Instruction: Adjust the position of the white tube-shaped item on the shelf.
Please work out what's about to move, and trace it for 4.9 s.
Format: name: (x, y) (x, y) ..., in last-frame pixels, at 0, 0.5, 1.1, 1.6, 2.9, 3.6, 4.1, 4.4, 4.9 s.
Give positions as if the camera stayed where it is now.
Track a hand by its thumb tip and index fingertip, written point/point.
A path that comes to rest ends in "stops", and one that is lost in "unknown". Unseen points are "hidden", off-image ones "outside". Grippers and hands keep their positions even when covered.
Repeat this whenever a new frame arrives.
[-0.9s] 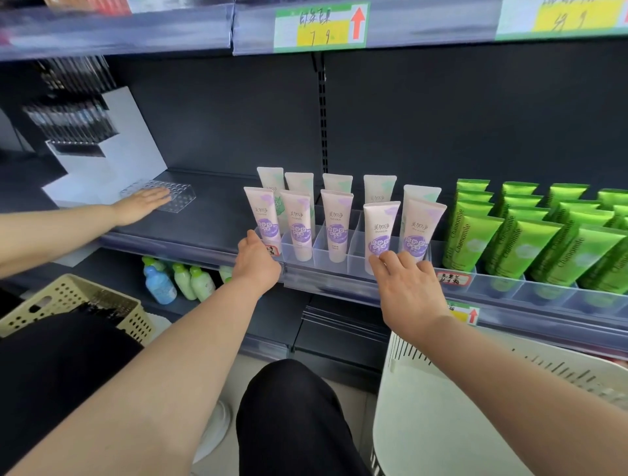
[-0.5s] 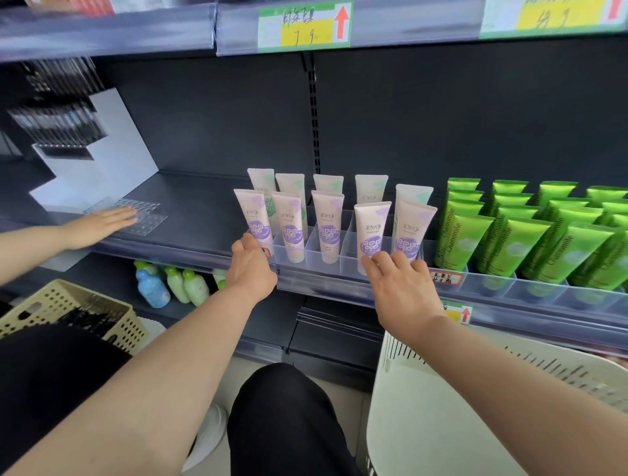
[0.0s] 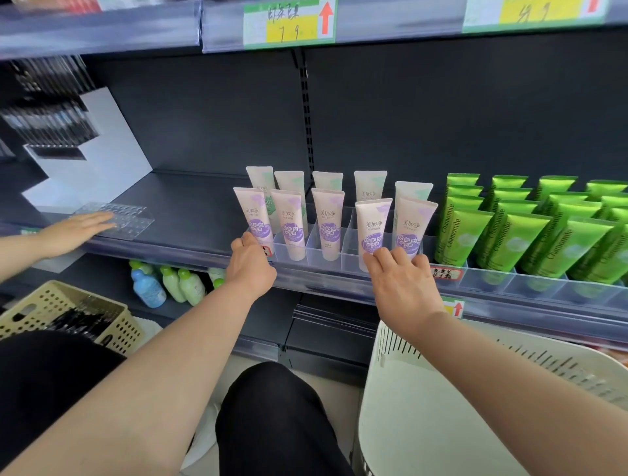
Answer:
pale pink tube with purple label: (412, 229) (412, 229) (412, 229) (412, 229) (474, 249) (466, 249) (474, 254) (466, 238) (466, 238)
pale pink tube with purple label: (372, 229) (372, 229) (372, 229) (372, 229) (372, 229) (417, 243) (421, 246) (413, 253) (409, 256)
pale pink tube with purple label: (330, 225) (330, 225) (330, 225) (330, 225) (394, 203) (407, 241) (407, 241) (407, 241) (370, 231)
pale pink tube with purple label: (291, 226) (291, 226) (291, 226) (291, 226) (291, 226) (291, 226) (291, 226) (291, 226) (328, 235)
left hand: (265, 269)/(252, 236) (269, 269)/(256, 237) (274, 269)/(264, 236) (288, 273)/(280, 237) (404, 222)/(406, 226) (412, 201)/(421, 206) (416, 202)/(425, 199) (359, 188)/(363, 180) (334, 197)/(336, 204)
right hand: (380, 286)/(368, 250) (390, 283)/(376, 255) (402, 280)/(389, 256) (425, 281)/(410, 260) (507, 239)/(484, 214) (489, 214)/(470, 207) (468, 210)/(456, 196) (409, 202)/(401, 187) (388, 204)/(383, 207)

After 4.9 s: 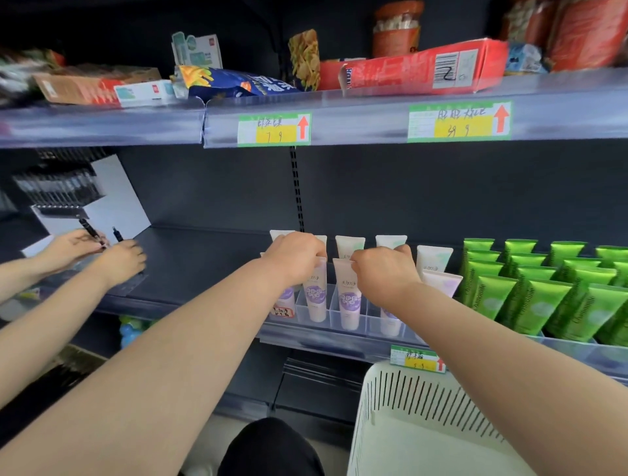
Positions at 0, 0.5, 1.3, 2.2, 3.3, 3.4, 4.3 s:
white tube with green label: (391, 241) (391, 241) (392, 254) (391, 254) hidden hidden (393, 242)
white tube with green label: (306, 244) (306, 244) (306, 244) hidden (329, 256) stops
left hand: (318, 257)/(321, 263) (322, 253)/(327, 261) (384, 236)/(394, 232) (360, 226)/(366, 221) (316, 231)/(328, 230) (310, 229)/(322, 225) (287, 231)/(296, 232)
right hand: (366, 263)/(362, 266) (367, 267)/(360, 262) (446, 248)/(430, 244) (407, 238)/(396, 222) (365, 240)/(357, 229) (358, 236)/(350, 223) (330, 232)/(323, 224)

